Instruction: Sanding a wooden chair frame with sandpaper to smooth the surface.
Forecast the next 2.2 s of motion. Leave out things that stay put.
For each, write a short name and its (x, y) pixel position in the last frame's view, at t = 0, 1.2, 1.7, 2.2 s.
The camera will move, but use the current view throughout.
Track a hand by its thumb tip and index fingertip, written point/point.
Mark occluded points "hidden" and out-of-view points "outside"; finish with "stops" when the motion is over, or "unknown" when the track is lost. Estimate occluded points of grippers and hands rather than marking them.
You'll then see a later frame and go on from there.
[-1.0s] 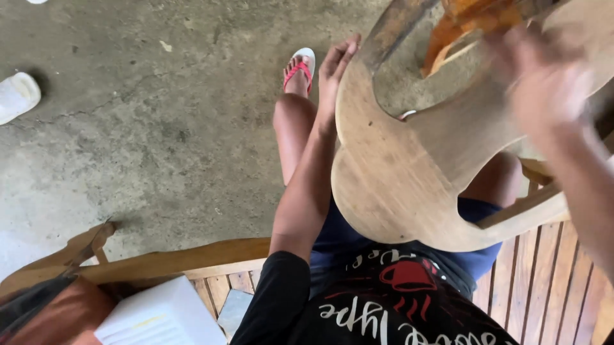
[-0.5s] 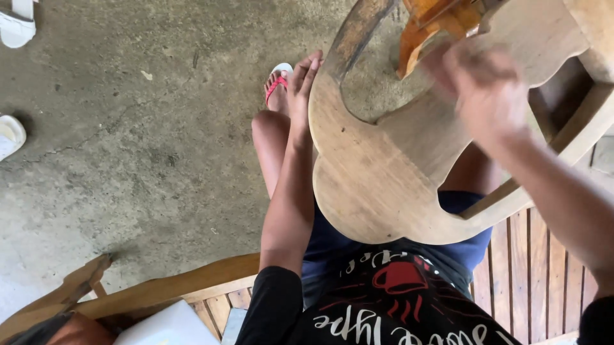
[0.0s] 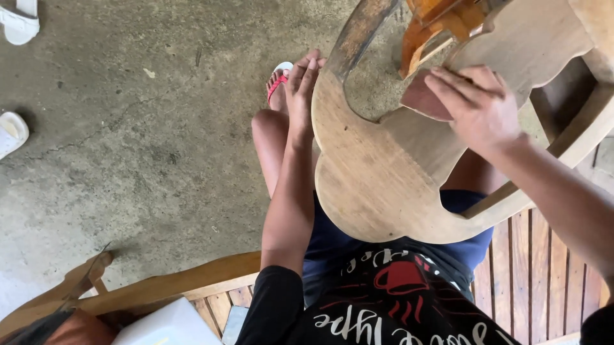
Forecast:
wooden chair frame: (441, 134) (481, 106) (495, 76) (492, 79)
reddish-brown sandpaper piece: (424, 96) (507, 20) outside outside
left hand: (313, 60)/(316, 52) (493, 33)/(509, 16) (512, 7)/outside outside

